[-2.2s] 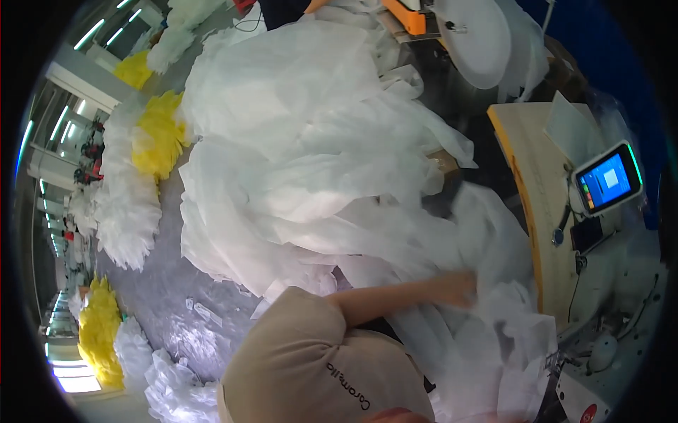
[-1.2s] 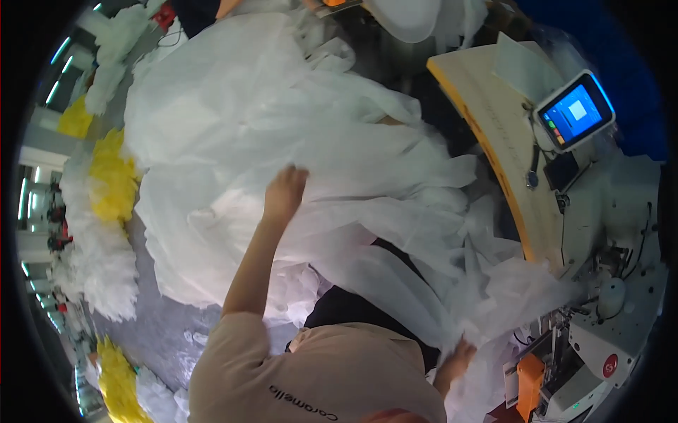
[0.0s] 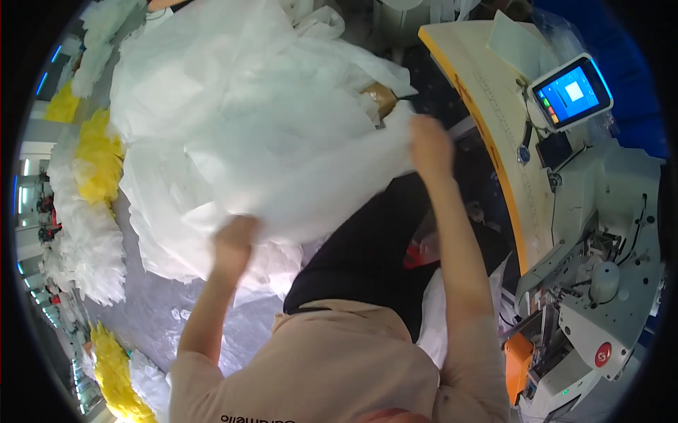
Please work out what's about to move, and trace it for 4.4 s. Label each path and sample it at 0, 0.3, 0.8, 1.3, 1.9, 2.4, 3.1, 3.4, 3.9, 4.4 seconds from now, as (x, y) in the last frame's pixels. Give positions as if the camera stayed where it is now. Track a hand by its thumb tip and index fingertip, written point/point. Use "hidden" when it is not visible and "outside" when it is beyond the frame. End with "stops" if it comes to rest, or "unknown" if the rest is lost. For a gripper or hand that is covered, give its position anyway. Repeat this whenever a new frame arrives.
white non-woven fabric cover: (312, 174) (359, 191) (379, 205) (483, 282) (464, 238) (437, 216) (496, 320) (495, 294) (459, 260) (430, 257)
left hand: (259, 242)/(265, 235) (278, 270)/(277, 266) (337, 255)/(334, 248) (484, 259)/(493, 262) (451, 284)/(449, 274) (438, 138)/(455, 130) (489, 189)/(502, 198) (507, 208)/(513, 216) (418, 201)/(409, 190) (444, 241)/(445, 233)
right hand: (423, 153)/(418, 139) (440, 258)/(443, 246) (391, 279)/(389, 266) (516, 319)/(523, 314) (529, 317)/(533, 313) (543, 314)/(544, 314) (509, 365)/(511, 365) (514, 360)/(519, 360) (530, 333)/(535, 337) (529, 333)/(536, 334)

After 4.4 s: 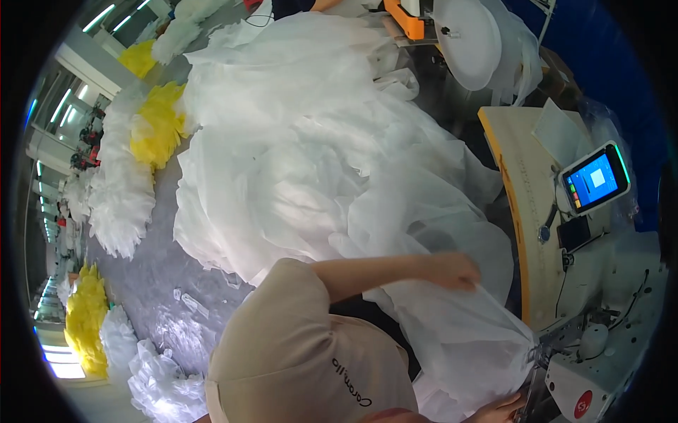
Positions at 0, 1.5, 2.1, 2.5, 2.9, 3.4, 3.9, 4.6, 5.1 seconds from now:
white non-woven fabric cover: (450, 301) (541, 341) (526, 339) (541, 354) (553, 393) (501, 333) (459, 289) (478, 337) (461, 397)
white non-woven fabric cover: hidden hidden hidden hidden hidden hidden (306, 205) (372, 209) (372, 195)
left hand: (465, 290)/(468, 285) (516, 263)/(524, 266) (463, 202)/(475, 203) (482, 196)/(503, 196) (511, 246)/(523, 254) (526, 275)/(532, 277) (324, 195)/(324, 175) (397, 151)/(395, 145) (350, 125)/(353, 126)
right hand: (522, 389)/(527, 394) (519, 410)/(523, 414) (511, 384)/(519, 383) (514, 376)/(526, 377) (504, 422)/(502, 422) outside outside outside outside

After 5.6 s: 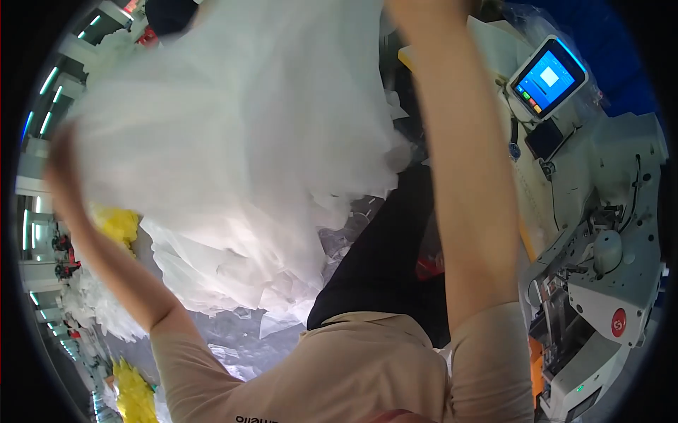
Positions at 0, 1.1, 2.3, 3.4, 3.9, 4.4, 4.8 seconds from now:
white non-woven fabric cover: (249, 132) (356, 187) (341, 212) (468, 270) (483, 266) (431, 248) (454, 248)
left hand: (95, 134)/(99, 121) (246, 221)/(249, 217) (254, 279)/(245, 258) (482, 304)/(491, 289) (502, 203)/(508, 208) (458, 193)/(451, 193) (405, 137)/(434, 128)
right hand: outside (483, 222)/(488, 224) (385, 238)/(381, 231) (503, 331)/(509, 317) (534, 296)/(549, 290) (434, 349)/(438, 344) (544, 315)/(548, 313)

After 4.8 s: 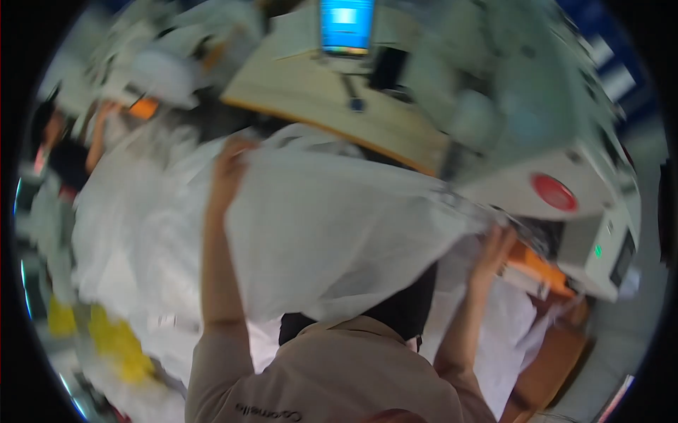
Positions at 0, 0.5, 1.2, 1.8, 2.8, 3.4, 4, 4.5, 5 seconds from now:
white non-woven fabric cover: (334, 233) (413, 248) (397, 244) (401, 248) (435, 258) (381, 236) (387, 235) (411, 247) (437, 244)
left hand: (242, 171)/(254, 148) (301, 153)/(318, 146) (298, 184)/(281, 179) (324, 241)/(323, 229) (346, 168)/(366, 164) (308, 180)/(311, 170) (257, 185)/(258, 163) (258, 160)/(270, 145) (341, 167)/(358, 159)
right hand: (495, 227)/(505, 220) (516, 259)/(519, 252) (534, 265)/(549, 264) (496, 234)/(507, 228) (526, 277)/(530, 274) (520, 219)/(531, 215) (503, 237)/(518, 233) (488, 224)/(497, 217) (535, 266)/(536, 263)

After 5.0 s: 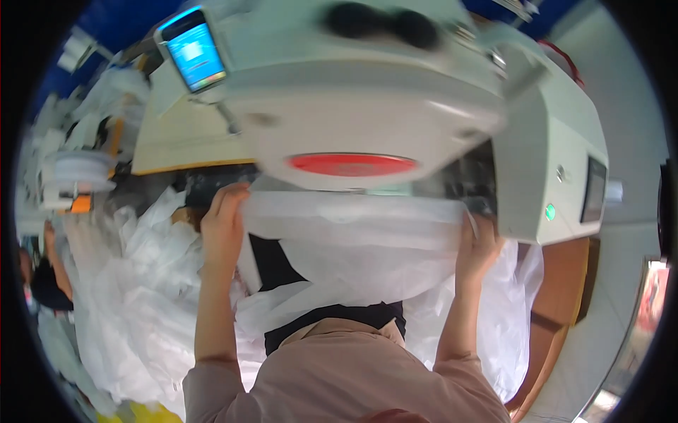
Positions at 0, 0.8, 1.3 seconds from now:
white non-woven fabric cover: (350, 249) (335, 212) (384, 236)
white non-woven fabric cover: hidden (161, 320) (209, 247)
left hand: (234, 209)/(243, 196) (155, 283)/(153, 278) (204, 260)/(190, 252)
right hand: (482, 223)/(483, 220) (504, 198)/(498, 210) (489, 204)/(510, 195)

